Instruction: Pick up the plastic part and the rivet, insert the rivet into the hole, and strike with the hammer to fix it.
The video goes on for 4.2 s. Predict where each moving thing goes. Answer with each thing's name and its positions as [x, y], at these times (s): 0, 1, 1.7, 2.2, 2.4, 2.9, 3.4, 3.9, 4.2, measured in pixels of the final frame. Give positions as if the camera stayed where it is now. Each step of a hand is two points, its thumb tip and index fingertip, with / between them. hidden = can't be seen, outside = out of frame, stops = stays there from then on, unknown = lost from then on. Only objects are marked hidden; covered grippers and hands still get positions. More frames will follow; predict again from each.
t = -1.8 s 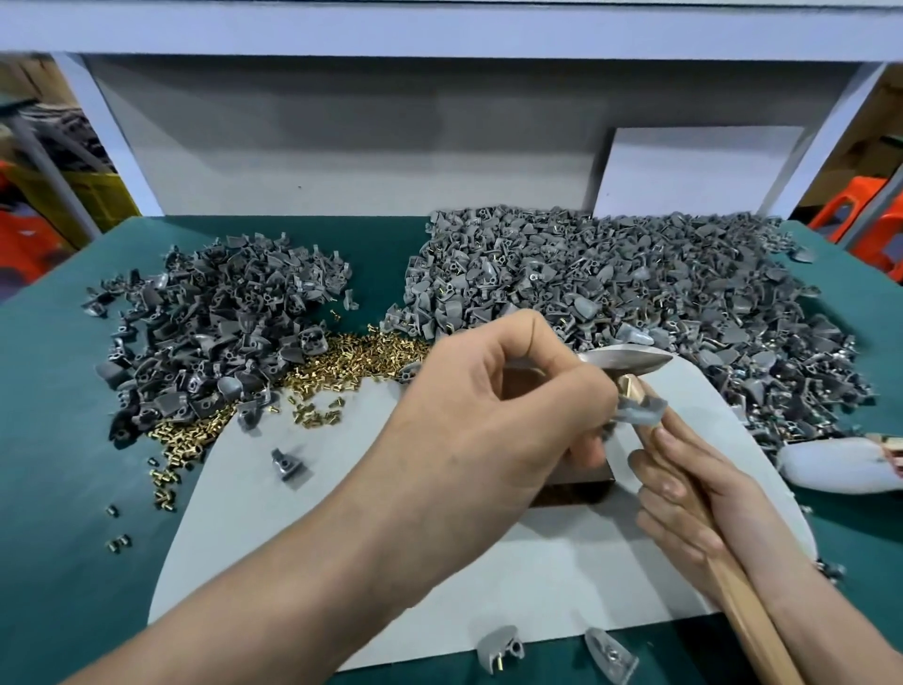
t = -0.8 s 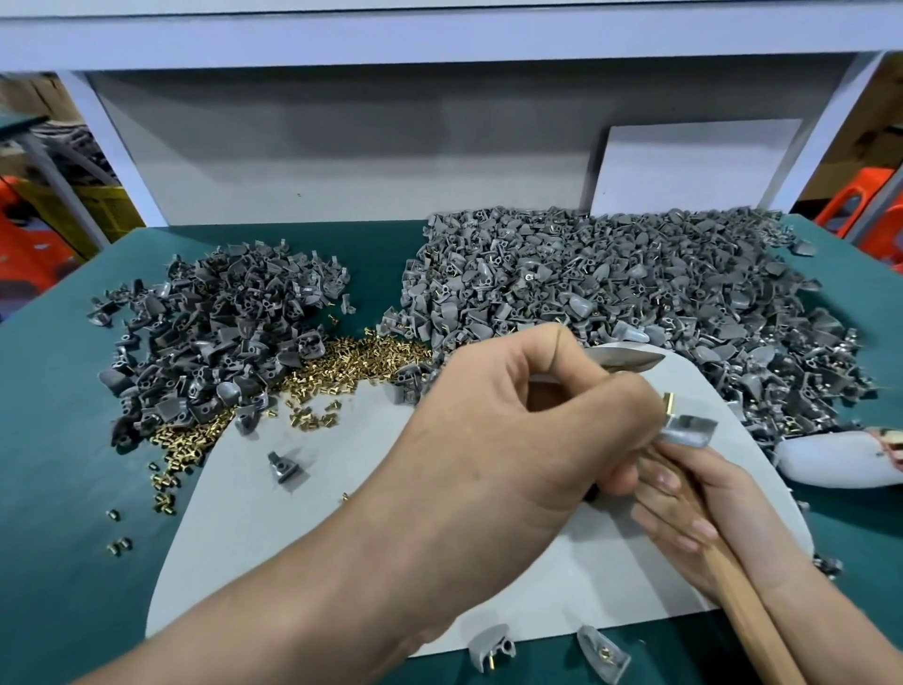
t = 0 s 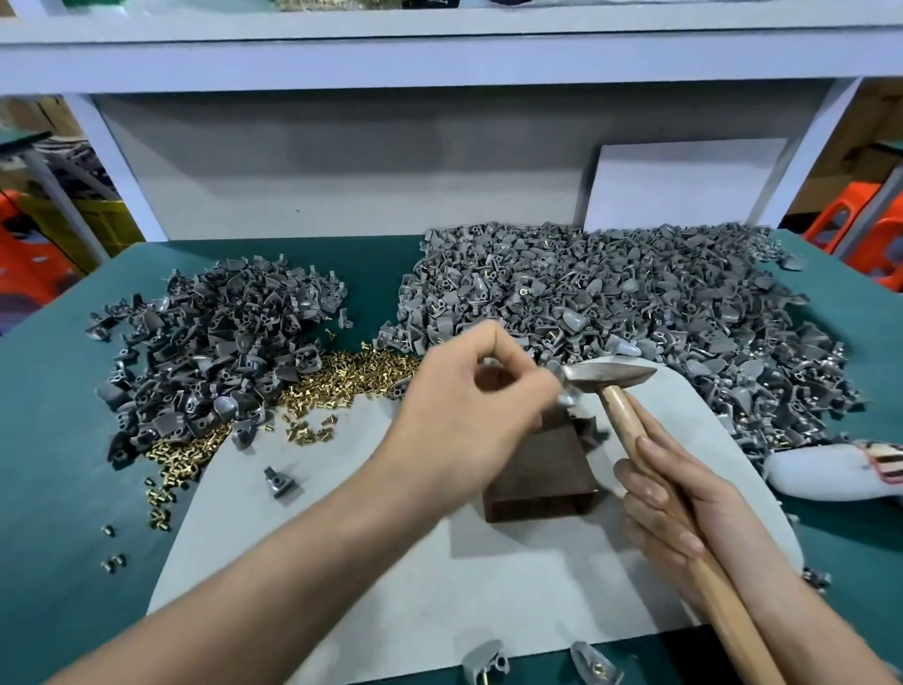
wooden-handled hammer: [673, 506] [661, 474] [638, 469] [636, 526] stops
gray plastic part: hidden hidden hidden hidden hidden [311, 323] [530, 435] [547, 470] [545, 471]
left hand: [571, 378]/[541, 389] [333, 333]/[340, 349] [303, 327]/[300, 336] [311, 338]/[303, 339] [307, 323]/[301, 323] [318, 349]/[323, 340] [513, 422]/[528, 418] [578, 452]/[572, 441] [590, 463]/[603, 413]
right hand: [646, 457]/[605, 399] [619, 460]/[643, 404] [614, 482]/[633, 426] [615, 479]/[617, 433] [613, 477]/[613, 429] [610, 482]/[609, 434] [577, 468]/[579, 424] [567, 484]/[571, 449] [575, 486]/[562, 454]

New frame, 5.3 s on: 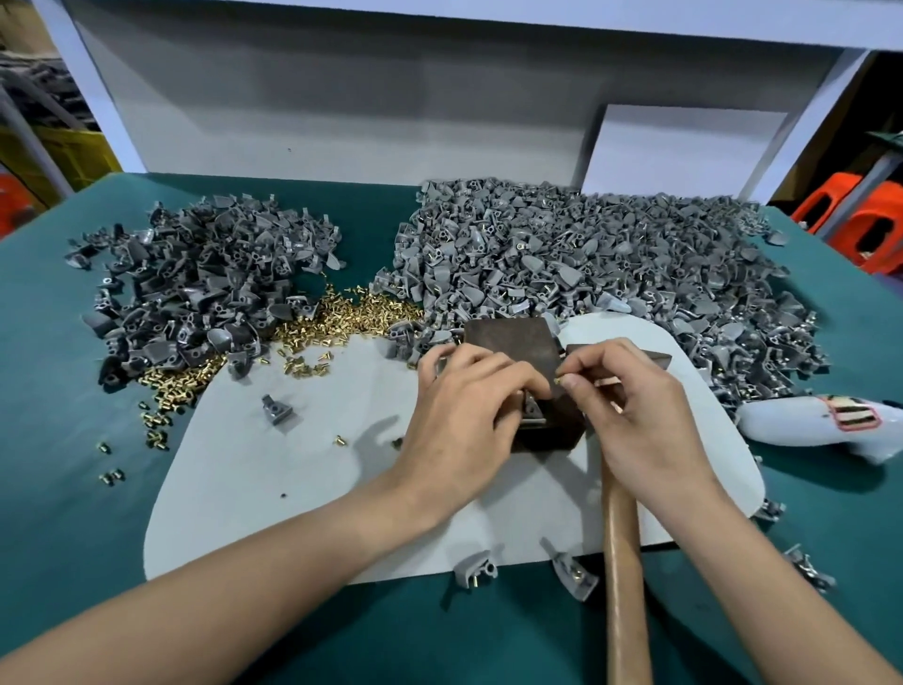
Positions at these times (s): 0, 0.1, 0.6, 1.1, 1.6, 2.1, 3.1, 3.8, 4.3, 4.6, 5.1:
small brass rivet: [556, 380] [543, 389] [539, 406] [546, 405] [540, 403] stops
left hand: [514, 398]/[548, 387] [512, 394]/[544, 377] [516, 389]/[528, 381] [533, 410]/[543, 374] [535, 402]/[546, 372] [534, 400]/[539, 377] stops
right hand: [559, 379]/[555, 377] [545, 389]/[539, 385] [539, 405]/[540, 404] [543, 405]/[546, 405] [535, 405]/[541, 404] [543, 404]/[544, 402] stops

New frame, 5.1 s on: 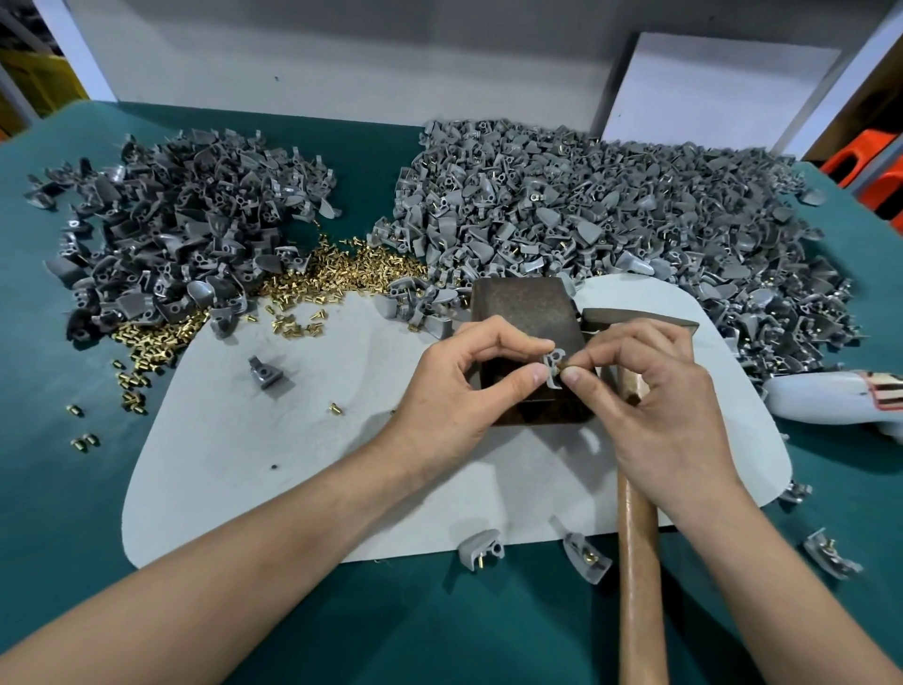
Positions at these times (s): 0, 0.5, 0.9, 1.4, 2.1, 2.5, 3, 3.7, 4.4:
wooden-handled hammer: [635, 438] [635, 438] [635, 438] [635, 438] [635, 438] [635, 438] [635, 438] [646, 449] [721, 422]
gray plastic part: [553, 369] [554, 369] [553, 369] [552, 368] [554, 368] [553, 367] [549, 365] [547, 376] [538, 333]
small brass rivet: [557, 370] [559, 372] [559, 371] [559, 370] [560, 368] [559, 364] [556, 363] [559, 374] [542, 327]
left hand: [552, 369]/[556, 350] [551, 372]/[560, 352] [551, 370]/[560, 353] [548, 370]/[557, 353] [548, 372]/[557, 356] [548, 376]/[552, 360] [543, 376]/[544, 359] [540, 388]/[541, 364] [525, 335]/[527, 329]
right hand: [554, 374]/[562, 367] [557, 374]/[564, 369] [558, 372]/[567, 369] [556, 372]/[565, 369] [555, 372]/[565, 367] [555, 373]/[560, 370] [548, 373]/[554, 368] [611, 401]/[640, 405] [630, 334]/[607, 312]

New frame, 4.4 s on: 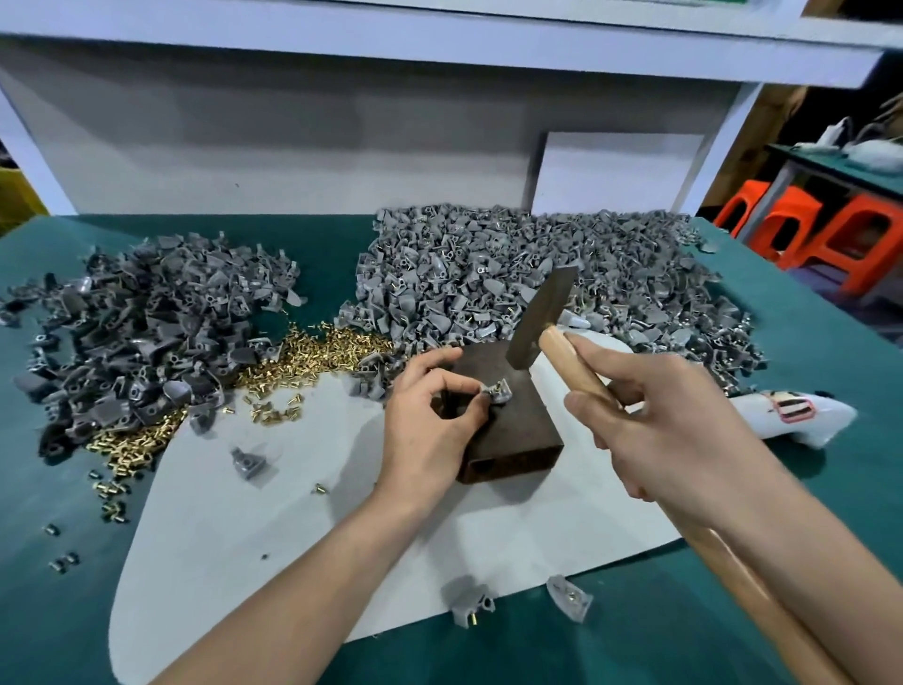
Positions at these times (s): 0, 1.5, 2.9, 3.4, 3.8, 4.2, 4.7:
wooden-handled hammer: [642, 455] [644, 438] [639, 461] [631, 459] [614, 465] [622, 472] [623, 476]
gray plastic part: [498, 393] [497, 385] [497, 248] hidden hidden hidden hidden
gray plastic part: hidden hidden hidden hidden hidden [485, 394] [517, 398]
left hand: [487, 395]/[488, 391] [484, 384]/[484, 386] [452, 228]/[443, 234] [259, 304]/[273, 304] [343, 263]/[356, 242] [519, 386]/[510, 368] [509, 381]/[514, 386]
right hand: [570, 387]/[549, 371] [591, 361]/[562, 345] [601, 395]/[591, 393] [589, 401]/[574, 390] [578, 424]/[580, 378] [582, 414]/[581, 386] [585, 420]/[591, 388]

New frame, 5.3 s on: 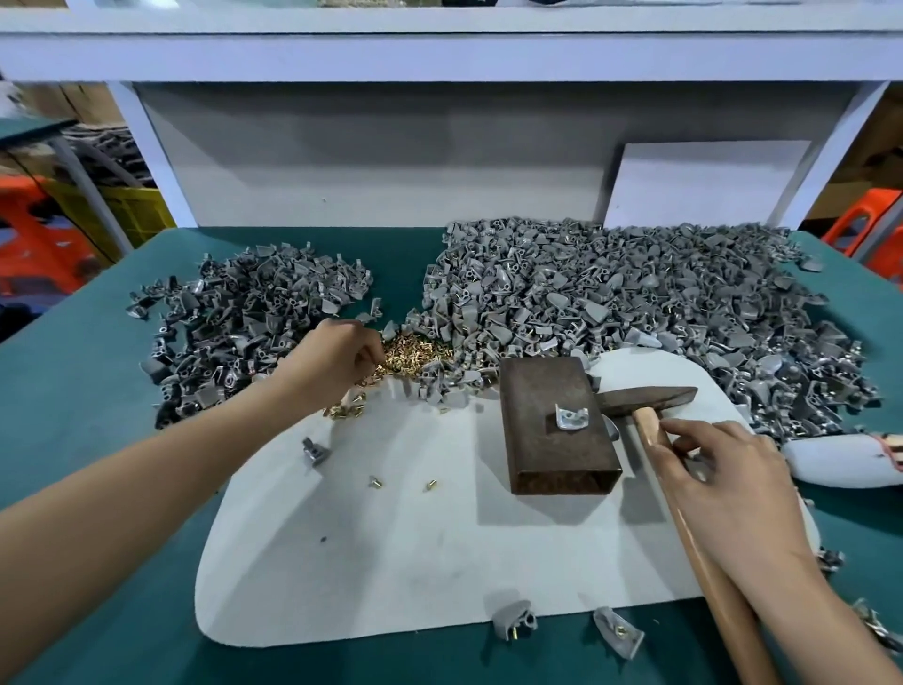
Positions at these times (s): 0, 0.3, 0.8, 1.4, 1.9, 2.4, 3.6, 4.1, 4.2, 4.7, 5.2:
small brass rivet: hidden hidden [547, 412] [638, 435] [629, 440] [624, 432] [566, 433] stops
left hand: [365, 360]/[377, 362] [368, 355]/[376, 360] [534, 418]/[544, 405] [629, 442]/[636, 434] [590, 432]/[591, 422] [625, 434]/[628, 435] [560, 419]/[564, 405] [562, 421]/[571, 395] [562, 421]/[570, 396] [560, 422]/[569, 393] [562, 429]/[571, 394]
right hand: [658, 451]/[662, 428] [663, 440]/[664, 418] [619, 428]/[616, 388] [625, 436]/[633, 410] [627, 440]/[622, 437] [620, 431]/[622, 430] [569, 432]/[565, 430] stops

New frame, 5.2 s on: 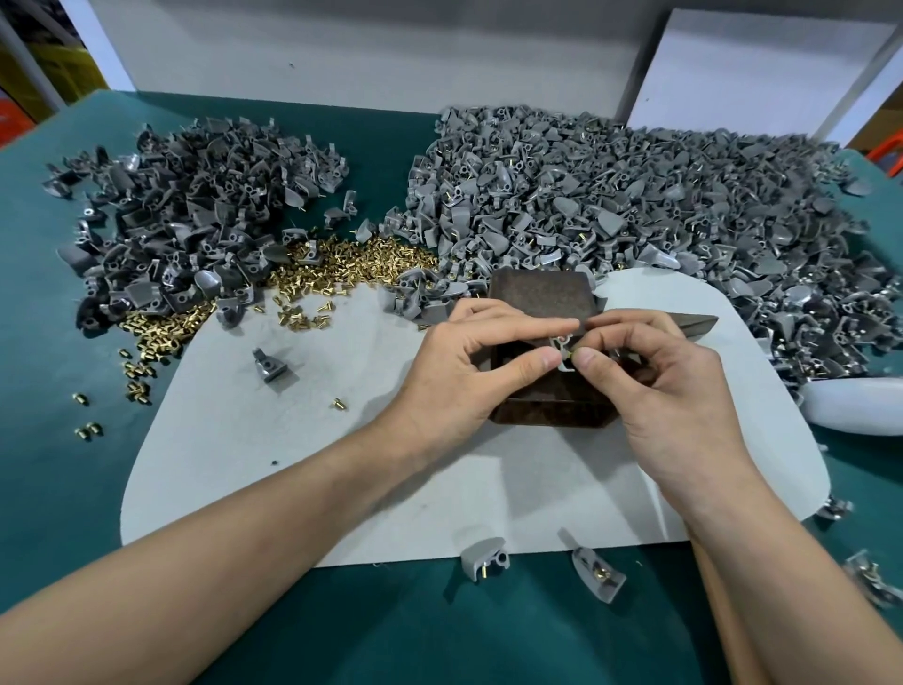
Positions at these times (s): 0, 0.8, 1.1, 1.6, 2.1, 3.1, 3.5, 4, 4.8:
wooden-handled hammer: [687, 449] [687, 449] [687, 449] [687, 449] [687, 449] [751, 423] [728, 408] [704, 406] [694, 455]
gray plastic part: [564, 353] [563, 353] [562, 353] [562, 354] [560, 354] [544, 340] [545, 338] [543, 333] [531, 338]
small brass rivet: [570, 354] [569, 355] [568, 353] [565, 354] [567, 355] [545, 334] [547, 333] [545, 328] hidden
left hand: [560, 354]/[576, 312] [563, 351]/[579, 312] [560, 353]/[576, 311] [563, 359]/[570, 312] [559, 360]/[571, 317] [525, 339]/[527, 338] [531, 341]/[529, 342] [525, 339]/[525, 341] [523, 341]/[522, 337]
right hand: [568, 354]/[571, 355] [567, 352]/[573, 353] [566, 352]/[568, 352] [561, 351]/[564, 355] [568, 353]/[564, 351] [651, 307]/[629, 308] [606, 305]/[585, 306] [597, 318]/[603, 323] [584, 335]/[581, 355]

